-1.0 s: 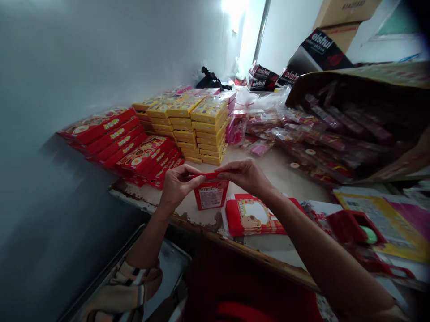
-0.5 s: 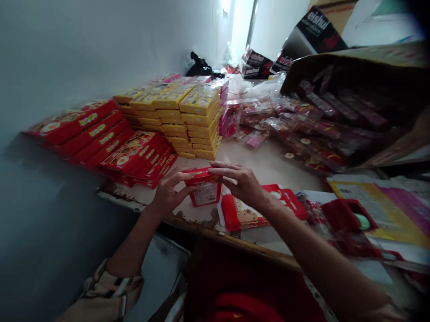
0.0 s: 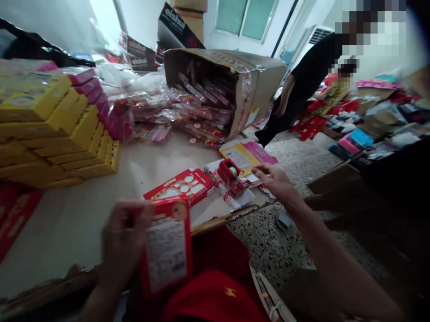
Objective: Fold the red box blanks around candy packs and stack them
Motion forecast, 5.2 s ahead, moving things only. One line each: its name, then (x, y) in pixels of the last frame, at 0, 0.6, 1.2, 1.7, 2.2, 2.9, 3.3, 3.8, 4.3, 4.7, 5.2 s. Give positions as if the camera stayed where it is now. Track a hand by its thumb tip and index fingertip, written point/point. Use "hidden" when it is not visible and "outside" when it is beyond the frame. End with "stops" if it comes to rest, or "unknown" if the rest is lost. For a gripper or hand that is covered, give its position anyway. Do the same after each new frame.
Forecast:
red candy box: (145, 232) (210, 249) (219, 248) (222, 251) (219, 249) (219, 247) (218, 252) (194, 241) outside outside outside
red candy box: (178, 189) (178, 189) (178, 189) (178, 189) (178, 189) (178, 189) (178, 189) (178, 189) (178, 189) (179, 195) (187, 178)
right hand: (249, 169)/(249, 170) (248, 180)/(250, 185) (253, 198)/(257, 201) (240, 211)/(244, 215) (236, 209)/(240, 213) stops

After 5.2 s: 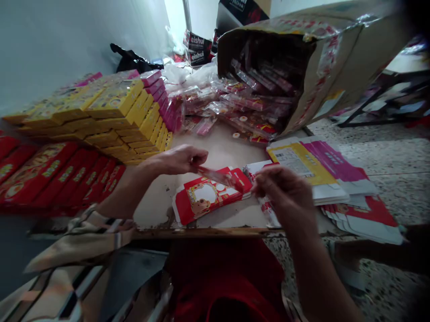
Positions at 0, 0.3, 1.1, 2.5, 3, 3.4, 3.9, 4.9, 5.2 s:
red candy box: (220, 178) (198, 227) (223, 304) (216, 291) (212, 213) (211, 205) (209, 212) (212, 209) (212, 210)
stack of flat red box blanks: (211, 194) (211, 194) (213, 192) (195, 161) (187, 173) (188, 173) (188, 173) (188, 179) (188, 179)
left hand: (198, 171)/(197, 170) (195, 216)/(190, 218) (219, 219)/(219, 179) (202, 167)/(201, 162) (196, 172)/(200, 169) (198, 171)/(198, 173) (199, 164)/(195, 171) (199, 169)/(195, 172) (200, 170)/(197, 172)
right hand: (256, 174)/(255, 175) (202, 184)/(190, 171) (258, 314)/(261, 312) (240, 262)/(244, 265) (220, 172)/(227, 151) (221, 167)/(223, 154) (218, 175)/(226, 158) (219, 167)/(227, 150) (220, 167)/(227, 151)

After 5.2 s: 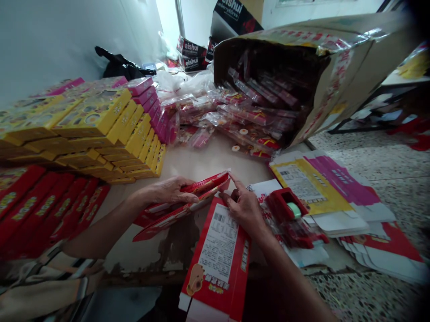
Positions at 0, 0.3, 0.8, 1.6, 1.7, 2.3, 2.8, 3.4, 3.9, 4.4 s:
red candy box: (217, 259) (216, 259) (216, 262) (228, 278) (225, 278) outside (245, 312) (207, 283) (212, 247) (203, 234)
stack of flat red box blanks: (185, 206) (185, 205) (182, 205) (189, 216) (186, 215) (209, 231) (200, 208) (189, 216) stops
red box blank: hidden hidden hidden hidden hidden (234, 217) (212, 185) (190, 204) stops
left hand: (200, 201)/(196, 199) (199, 202)/(199, 199) (200, 193)/(197, 200) (197, 189)/(194, 194) (196, 189)/(193, 193) (163, 202)/(165, 201) (186, 213)/(188, 208) (214, 265)/(212, 247) (210, 247)/(226, 241) (214, 234)/(215, 218)
right hand: (223, 193)/(229, 172) (223, 194)/(230, 175) (224, 199)/(230, 186) (236, 214)/(223, 196) (235, 215)/(217, 203) (309, 251)/(288, 226) (275, 244)/(263, 215) (237, 235)/(259, 213) (239, 284)/(228, 251) (214, 247)/(208, 242)

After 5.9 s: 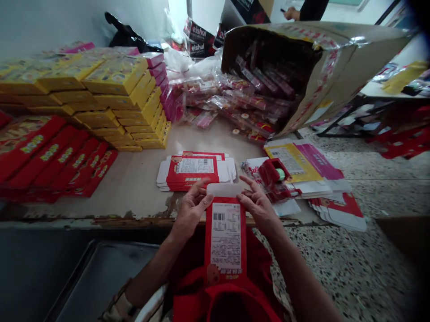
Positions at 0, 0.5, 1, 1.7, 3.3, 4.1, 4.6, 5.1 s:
red candy box: (226, 237) (230, 232) (229, 225) (236, 239) (163, 199) (151, 170) (154, 171) (158, 173)
left hand: (213, 195)/(209, 183) (226, 192)/(222, 194) (228, 185)/(215, 185) (250, 196)/(237, 194) (113, 229)/(104, 219) (140, 152)/(152, 153) unknown

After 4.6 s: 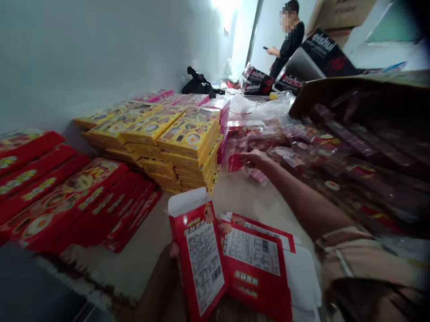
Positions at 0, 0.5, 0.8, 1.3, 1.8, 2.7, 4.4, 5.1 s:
red candy box: (212, 304) outside outside outside outside outside outside hidden
clear plastic candy pack: hidden (187, 237) (371, 262) hidden outside hidden hidden hidden

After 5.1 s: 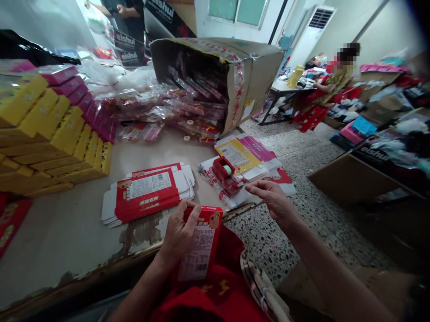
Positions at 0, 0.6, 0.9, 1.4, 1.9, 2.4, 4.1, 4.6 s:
red candy box: (200, 244) (204, 251) (207, 258) (210, 250) hidden outside hidden hidden
red box blank: (147, 191) (147, 191) (147, 191) (147, 191) (147, 191) (143, 193) (158, 207) (169, 199)
left hand: (200, 208)/(197, 215) (212, 206)/(207, 212) (209, 205)/(213, 214) (209, 278)/(206, 239) unknown
right hand: (243, 185)/(246, 190) (248, 197)/(251, 196) (223, 222)/(202, 195) unknown

